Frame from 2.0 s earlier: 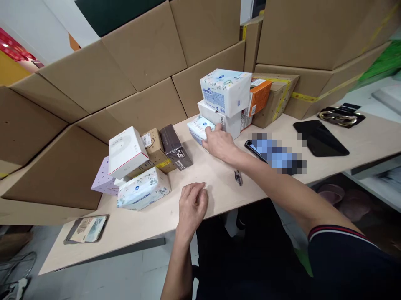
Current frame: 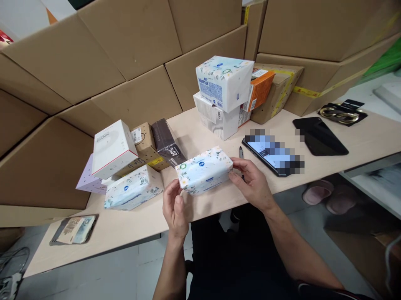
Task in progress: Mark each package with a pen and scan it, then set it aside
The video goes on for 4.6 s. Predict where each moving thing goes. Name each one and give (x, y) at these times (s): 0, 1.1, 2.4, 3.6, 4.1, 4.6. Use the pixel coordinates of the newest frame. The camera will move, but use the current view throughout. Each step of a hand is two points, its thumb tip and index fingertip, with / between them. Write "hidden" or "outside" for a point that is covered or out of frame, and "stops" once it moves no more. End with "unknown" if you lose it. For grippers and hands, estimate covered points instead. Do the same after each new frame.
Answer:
white and blue floral tissue pack: (204, 171) (204, 172) (204, 171) (196, 173) (196, 173) (204, 172)
black and clear pen: (241, 155) (241, 155) (241, 166) (220, 154) (219, 154) (246, 166)
left hand: (178, 196)/(177, 182) (186, 196)/(184, 180) (194, 194)/(186, 178) (207, 188)/(202, 175) (207, 189)/(203, 175) (206, 191)/(199, 176)
right hand: (230, 174)/(229, 163) (230, 174)/(229, 166) (246, 165)/(240, 168) (202, 159)/(205, 166) (201, 160)/(204, 168) (244, 163)/(234, 153)

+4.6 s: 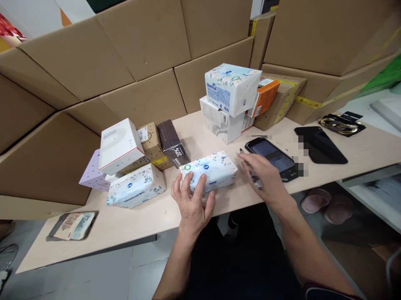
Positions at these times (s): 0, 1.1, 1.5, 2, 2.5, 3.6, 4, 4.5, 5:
white and blue floral tissue pack: (209, 172) (208, 171) (209, 173) (198, 173) (195, 173) (195, 175) (204, 176) (211, 172) (179, 178)
black and clear pen: (251, 169) (234, 176) stops
black handheld scanner: (272, 158) (266, 159) (249, 178) (225, 178) (223, 179) (220, 180) (229, 175) (273, 162) (272, 158)
left hand: (210, 191)/(205, 176) (203, 187)/(202, 176) (206, 185)/(202, 174) (207, 190)/(206, 175) (207, 191)/(205, 176) (209, 191)/(199, 176) (205, 189)/(193, 173) (204, 185)/(192, 167) (176, 194)/(173, 178)
right hand: (248, 166)/(239, 156) (264, 170)/(278, 150) (245, 194)/(269, 168) (226, 195)/(243, 172) (224, 194)/(239, 171) (221, 193)/(238, 170) (229, 189)/(250, 166) (270, 171)/(285, 153) (267, 169)/(280, 155)

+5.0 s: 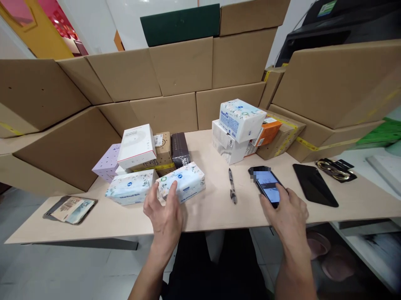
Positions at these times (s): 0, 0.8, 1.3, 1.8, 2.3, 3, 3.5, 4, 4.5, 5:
white and blue floral tissue pack: (182, 183) (172, 178) (165, 179) stops
white and blue floral tissue pack: (242, 120) (240, 117) (222, 180) (218, 186) (221, 183) (219, 194) (217, 189) (218, 190) (219, 188) (216, 188)
black and clear pen: (232, 185) (232, 185) (232, 185) (232, 185) (232, 185) (232, 185) (244, 178) (254, 178) (242, 171) (225, 164)
left hand: (176, 198)/(177, 183) (171, 194)/(183, 182) (185, 204)/(187, 189) unknown
right hand: (262, 195)/(277, 185) (232, 128)/(249, 108) (226, 199)/(237, 178) (233, 205)/(238, 182) (242, 194)/(243, 181) (241, 200)/(244, 193) (245, 185)/(243, 179) (257, 180)/(251, 170) (251, 171)/(238, 166) (221, 174)/(220, 179)

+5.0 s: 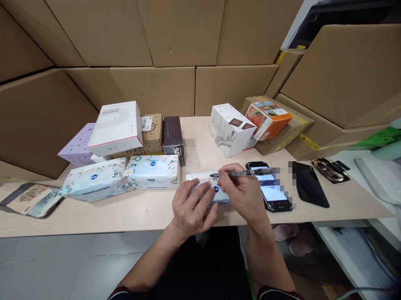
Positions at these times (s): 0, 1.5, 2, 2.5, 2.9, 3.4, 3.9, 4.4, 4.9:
white and blue floral tissue pack: (212, 187) (214, 188) (215, 185) (214, 186) (213, 186) (213, 187) (202, 189) stops
black and clear pen: (244, 173) (267, 186) (244, 191) (237, 206) stops
black handheld scanner: (269, 186) (269, 186) (269, 186) (267, 185) (262, 184) (259, 188) (224, 199) stops
left hand: (214, 203)/(215, 190) (213, 202)/(215, 191) (212, 198)/(216, 193) (208, 203)/(216, 199) (207, 213)/(219, 210) (209, 209)/(218, 203) (209, 208)/(205, 186) stops
right hand: (221, 172)/(219, 177) (235, 171)/(232, 171) (248, 192)/(234, 175) (258, 193)/(282, 179) (256, 193)/(275, 180) (248, 200)/(277, 183) (221, 210)/(245, 189) stops

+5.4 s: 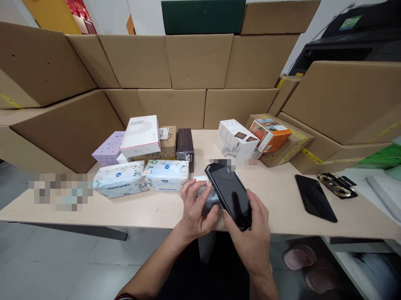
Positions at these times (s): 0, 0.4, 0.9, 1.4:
white and blue floral tissue pack: (210, 190) (210, 191) (220, 190) (219, 190)
black handheld scanner: (230, 193) (230, 194) (261, 191) (267, 193)
right hand: (226, 209)/(247, 189) (227, 209)/(248, 189) (249, 203)/(282, 190) (260, 200)/(279, 191)

